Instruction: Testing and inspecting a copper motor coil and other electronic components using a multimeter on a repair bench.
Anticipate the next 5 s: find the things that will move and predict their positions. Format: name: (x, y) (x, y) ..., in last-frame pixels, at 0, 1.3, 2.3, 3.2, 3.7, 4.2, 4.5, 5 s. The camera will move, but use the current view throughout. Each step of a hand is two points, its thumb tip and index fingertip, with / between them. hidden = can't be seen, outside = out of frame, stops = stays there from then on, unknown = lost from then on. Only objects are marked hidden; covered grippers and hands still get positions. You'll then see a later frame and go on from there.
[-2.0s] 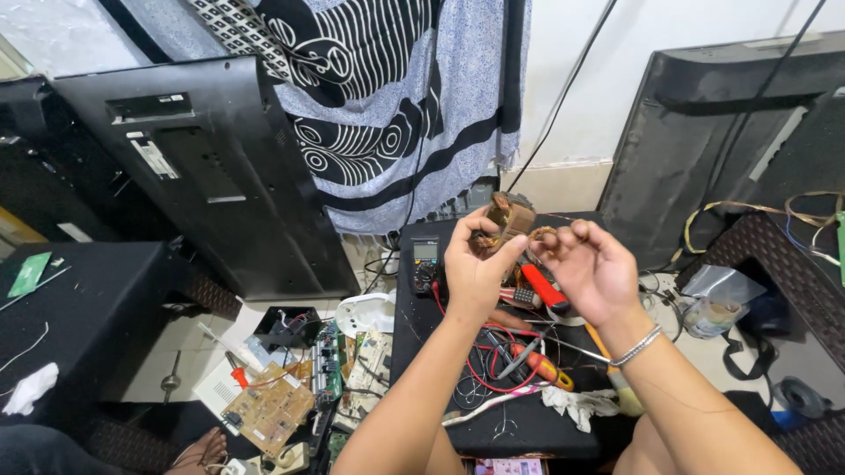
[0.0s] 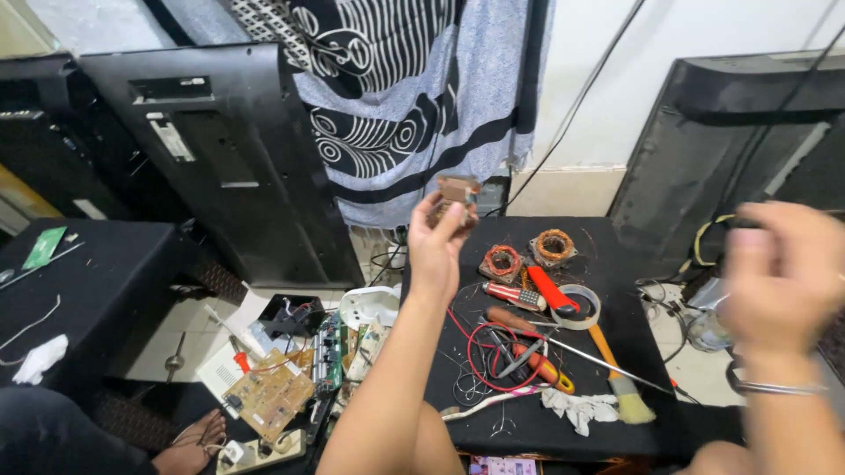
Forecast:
copper-wound motor stator with rusty core: (456, 202) (540, 240) (543, 244) (418, 222) (389, 227) (435, 203) (532, 215) (516, 214)
left hand: (458, 205)/(440, 192) (559, 263)/(528, 229) (540, 265)/(531, 230) (431, 239)/(408, 209) (406, 241)/(373, 217) (453, 213)/(415, 190) (540, 234)/(518, 194) (510, 226)/(502, 185)
right hand: (745, 226)/(744, 215) (556, 272)/(561, 274) (607, 230)/(593, 231) unknown

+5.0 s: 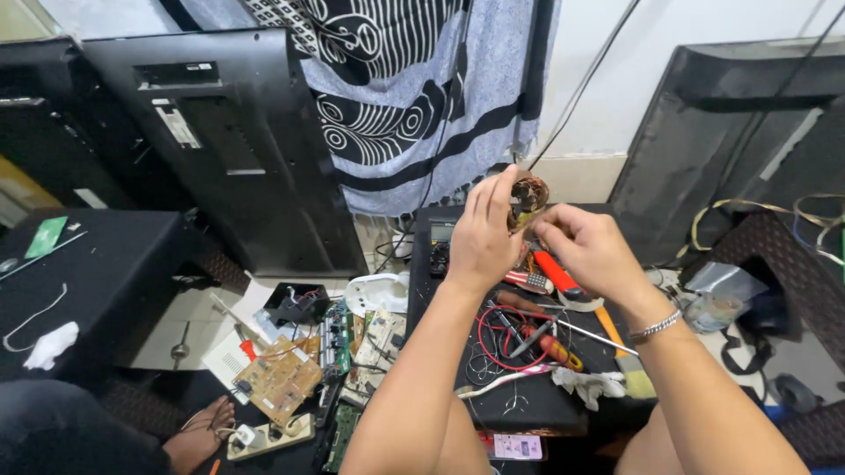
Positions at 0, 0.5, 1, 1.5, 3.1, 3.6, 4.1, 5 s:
copper-wound motor stator with rusty core: (527, 199) (536, 214) (530, 209) (517, 205) (421, 195) (385, 204) (424, 193) (504, 200)
left hand: (520, 211)/(515, 170) (524, 224)/(532, 183) (525, 218)/(528, 189) (526, 219)/(523, 207) (426, 193)/(406, 199) (388, 197)/(367, 209) (418, 186)/(405, 191) (484, 190)/(491, 200)
right hand: (544, 227)/(536, 227) (533, 243)/(513, 223) (538, 225)/(533, 220) (553, 223)/(549, 213) (715, 188)/(702, 191) unknown

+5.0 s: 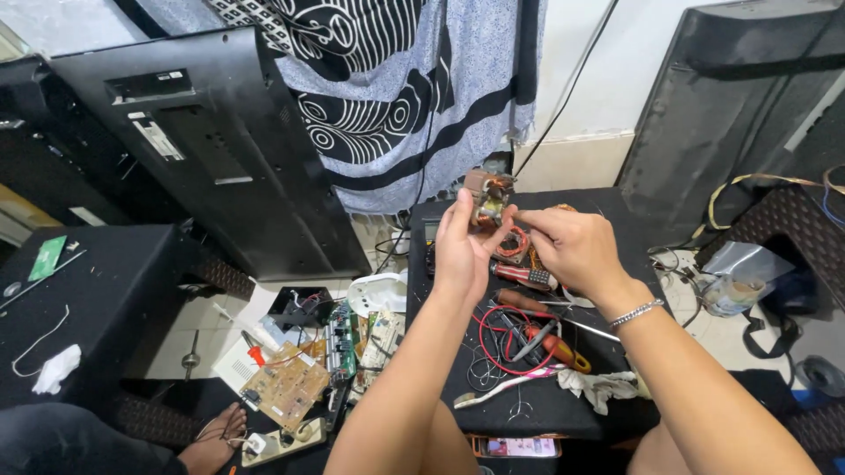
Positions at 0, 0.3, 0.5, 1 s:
copper-wound motor stator with rusty core: (487, 198) (504, 208) (510, 211) (517, 220)
left hand: (464, 189)/(475, 197) (511, 207)/(483, 191) (528, 222)/(489, 189) (538, 234)/(514, 214)
right hand: (536, 227)/(520, 220) (529, 224)/(509, 222) (527, 231)/(522, 247) (526, 246)/(515, 246)

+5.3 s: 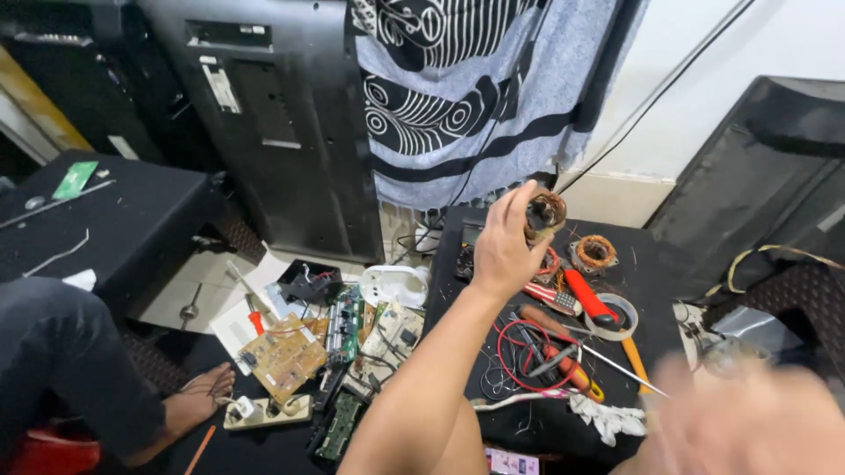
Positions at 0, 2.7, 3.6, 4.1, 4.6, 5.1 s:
copper-wound motor stator with rusty core: (543, 216) (558, 234) (564, 229) (570, 229) stops
left hand: (550, 237)/(533, 185) (565, 252)/(564, 233) (564, 247)/(569, 225) (561, 249)/(572, 219) (564, 242)/(579, 213) (566, 242)/(575, 213)
right hand: (659, 341)/(633, 356) (583, 251)/(586, 250) (588, 242)/(590, 242) (585, 240)/(581, 237) (591, 239)/(581, 236) (578, 245)/(576, 244)

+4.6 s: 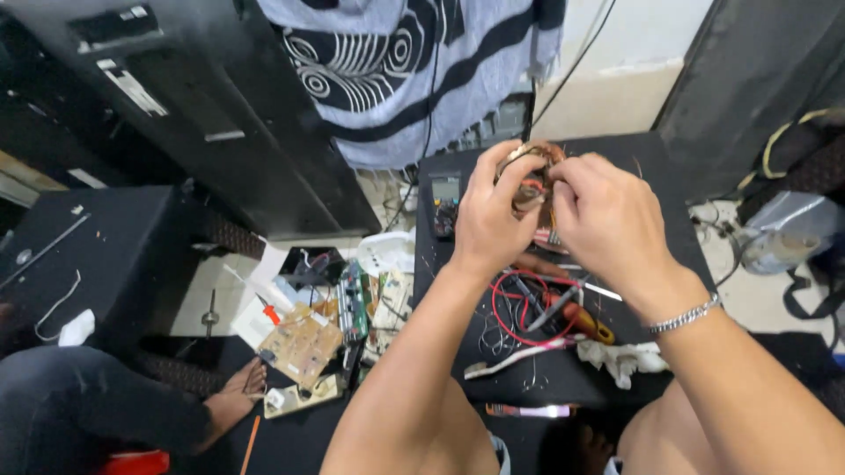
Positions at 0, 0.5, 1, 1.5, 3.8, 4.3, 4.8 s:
copper-wound motor stator with rusty core: (535, 175) (537, 173) (535, 175) (499, 157) (408, 175) (382, 181) (423, 154)
left hand: (534, 193)/(540, 159) (536, 194)/(535, 161) (538, 189)/(534, 175) (524, 164)/(490, 164) (375, 155)/(399, 165) (349, 165)/(376, 178) (408, 148)/(411, 148)
right hand: (563, 185)/(552, 184) (551, 193)/(548, 193) (549, 187)/(553, 174) (533, 224)/(522, 204) unknown

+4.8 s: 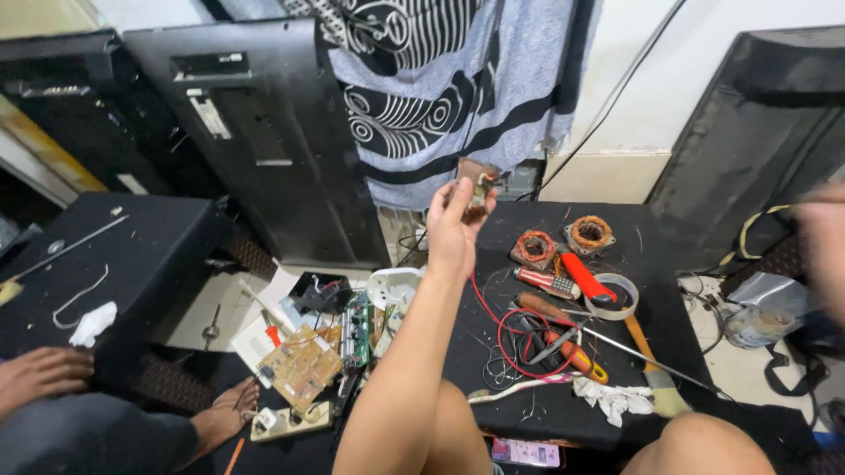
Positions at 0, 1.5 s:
copper-wound motor stator with rusty core: (475, 189) (557, 222)
left hand: (466, 181)/(464, 183) (569, 244)/(560, 209)
right hand: (747, 208)/(738, 194) (574, 209)/(573, 189)

